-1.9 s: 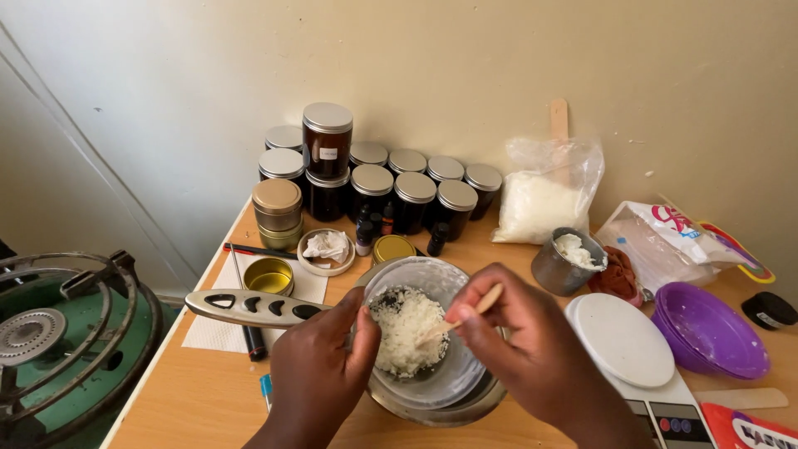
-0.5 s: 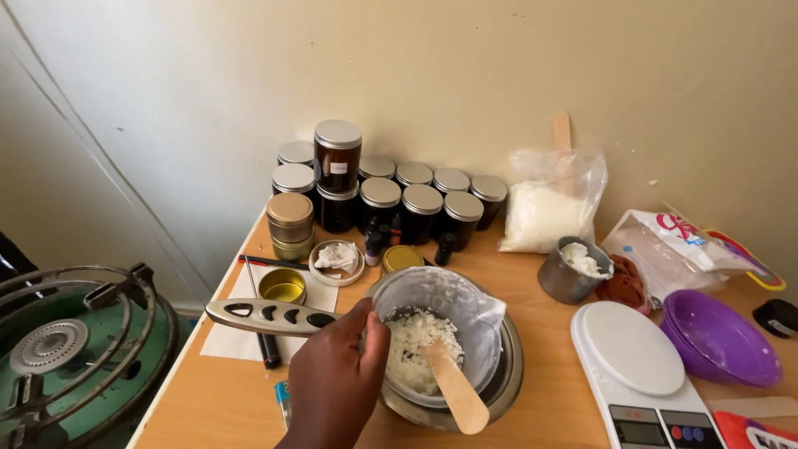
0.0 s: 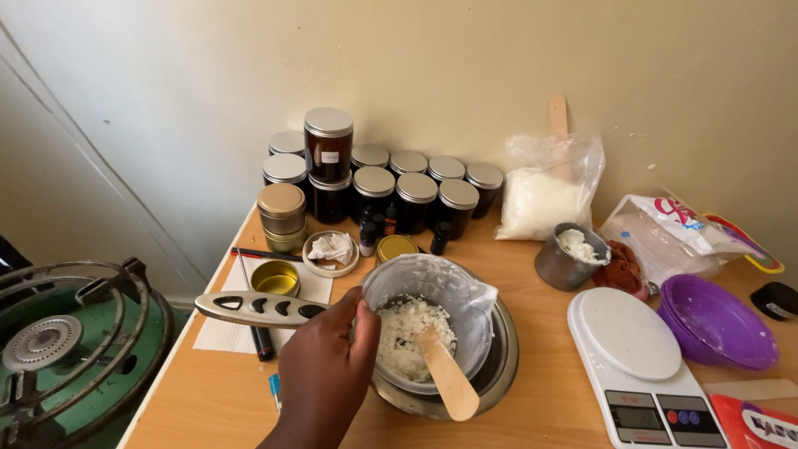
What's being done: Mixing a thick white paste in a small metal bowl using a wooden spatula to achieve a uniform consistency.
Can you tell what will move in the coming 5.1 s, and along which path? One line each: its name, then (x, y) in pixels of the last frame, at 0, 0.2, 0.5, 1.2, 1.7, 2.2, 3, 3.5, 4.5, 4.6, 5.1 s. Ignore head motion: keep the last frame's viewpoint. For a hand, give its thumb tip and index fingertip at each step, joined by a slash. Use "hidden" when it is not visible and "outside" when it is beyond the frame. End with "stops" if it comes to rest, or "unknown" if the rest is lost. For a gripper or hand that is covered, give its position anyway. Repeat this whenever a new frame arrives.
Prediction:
wooden spatula: (448, 373) (448, 373) (448, 373) (453, 356) (462, 298) (428, 308) (438, 298) (451, 307) (466, 324) (453, 323) (435, 305)
left hand: (363, 309)/(378, 312) (362, 309)/(376, 313) (363, 308)/(377, 314) (364, 310)/(369, 302) (366, 315)/(372, 301) (366, 311)/(370, 293) (362, 308)/(374, 304) (362, 310)/(370, 298) (367, 314)/(371, 297) (367, 313)/(368, 291) (365, 313)/(372, 300)

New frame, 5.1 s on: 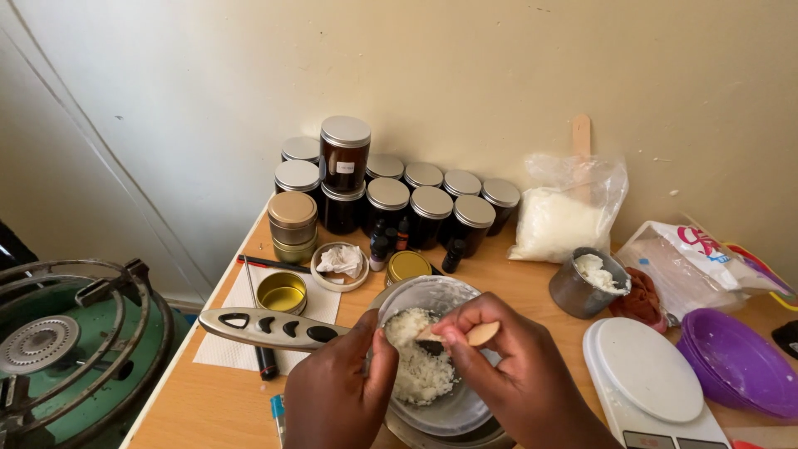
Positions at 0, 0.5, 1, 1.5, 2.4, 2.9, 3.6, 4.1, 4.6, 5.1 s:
wooden spatula: (456, 337) (458, 340) (442, 345) (499, 330) (489, 350) (446, 345) (460, 351) (440, 381) (470, 327) (455, 371)
right hand: (449, 334)/(453, 341) (453, 336)/(458, 345) (444, 353)/(437, 354) (501, 324)/(502, 329) (490, 330)/(492, 348) (437, 339)/(436, 351) (467, 340)/(456, 346) (413, 395)/(420, 382) (467, 326)/(477, 320) (453, 377)/(449, 363)

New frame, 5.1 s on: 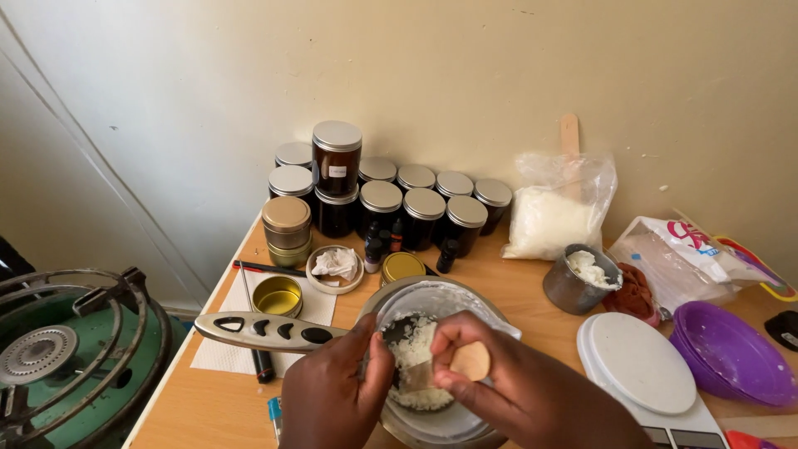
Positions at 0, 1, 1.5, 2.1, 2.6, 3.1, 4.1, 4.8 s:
wooden spatula: (445, 369) (444, 336) (441, 377) (447, 359) (443, 328) (489, 335) (435, 346) (441, 342)
left hand: (377, 343)/(380, 317) (375, 340)/(380, 314) (376, 341)/(378, 316) (375, 340)/(377, 317) (379, 344)/(382, 321) (376, 340)/(375, 316) (373, 339)/(382, 338) (374, 341)/(374, 366)
right hand: (443, 375)/(439, 361) (452, 337)/(449, 334) (437, 370)/(415, 378) (464, 372)/(443, 361) (430, 338)/(450, 334) (488, 332)/(484, 322) (437, 340)/(420, 333) (439, 339)/(428, 335)

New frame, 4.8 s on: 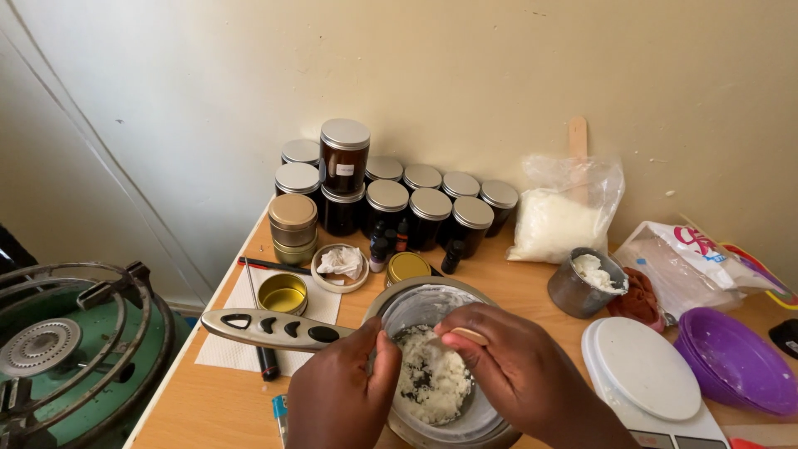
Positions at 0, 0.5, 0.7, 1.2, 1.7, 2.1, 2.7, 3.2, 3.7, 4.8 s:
wooden spatula: (451, 342) (446, 337) (448, 338) (452, 363) (486, 341) (462, 346) (445, 350) (494, 322) (451, 339) (471, 374)
left hand: (382, 340)/(381, 365) (383, 338)/(390, 339) (382, 339)/(389, 343) (386, 341)/(390, 353) (390, 345)/(393, 351) (389, 346)/(391, 334) (389, 344)/(388, 363) (390, 347)/(393, 343) (390, 345)/(390, 362) (391, 346)/(391, 363)
right hand: (450, 339)/(438, 335) (442, 332)/(430, 329) (453, 326)/(435, 332) (446, 350)/(439, 356) (478, 341)/(464, 338) (454, 323)/(452, 340) (450, 331)/(433, 339) (501, 308)/(484, 312) (453, 323)/(440, 332) (467, 365)/(451, 371)

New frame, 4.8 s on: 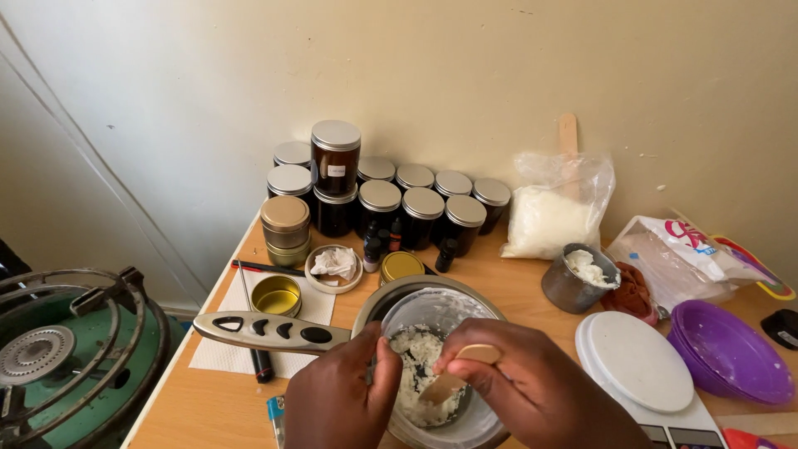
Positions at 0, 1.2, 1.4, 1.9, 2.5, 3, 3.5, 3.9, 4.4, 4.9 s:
wooden spatula: (459, 372) (443, 355) (446, 368) (439, 353) (451, 338) (482, 310) (462, 321) (450, 324) (460, 323) (454, 316)
left hand: (383, 346)/(384, 362) (384, 346)/(385, 361) (383, 345)/(385, 332) (383, 345)/(384, 327) (382, 345)/(384, 326) (381, 348)/(387, 330) (372, 336)/(380, 353) (377, 338)/(386, 352) (372, 335)/(375, 366) (372, 331)/(380, 359)
right hand: (454, 363)/(440, 369) (436, 358)/(421, 358) (447, 373)/(434, 370) (442, 335)/(418, 349) (452, 333)/(435, 326) (489, 266)/(491, 255) (447, 315)/(462, 310) (435, 296)/(436, 292) (452, 291)/(452, 291) (451, 282)/(449, 282)

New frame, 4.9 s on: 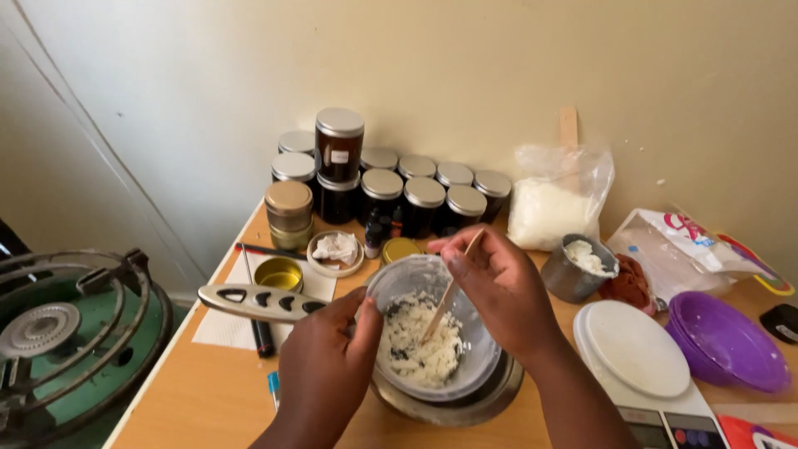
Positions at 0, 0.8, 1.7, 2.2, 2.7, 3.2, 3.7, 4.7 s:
wooden spatula: (451, 287) (456, 293) (422, 326) (430, 326) (445, 286) (461, 298) (440, 303) (455, 318)
left hand: (371, 300)/(377, 330) (375, 312)/(392, 282) (380, 320)/(384, 288) (376, 312)/(379, 286) (376, 315)/(380, 287) (378, 320)/(384, 289) (373, 309)/(380, 282) (385, 322)/(387, 292)
right hand: (449, 253)/(447, 255) (456, 273)/(454, 262) (420, 310)/(415, 322) (444, 344)/(418, 343) (438, 285)/(453, 285) (465, 282)/(471, 293) (426, 289)/(443, 302) (454, 278)/(449, 296)

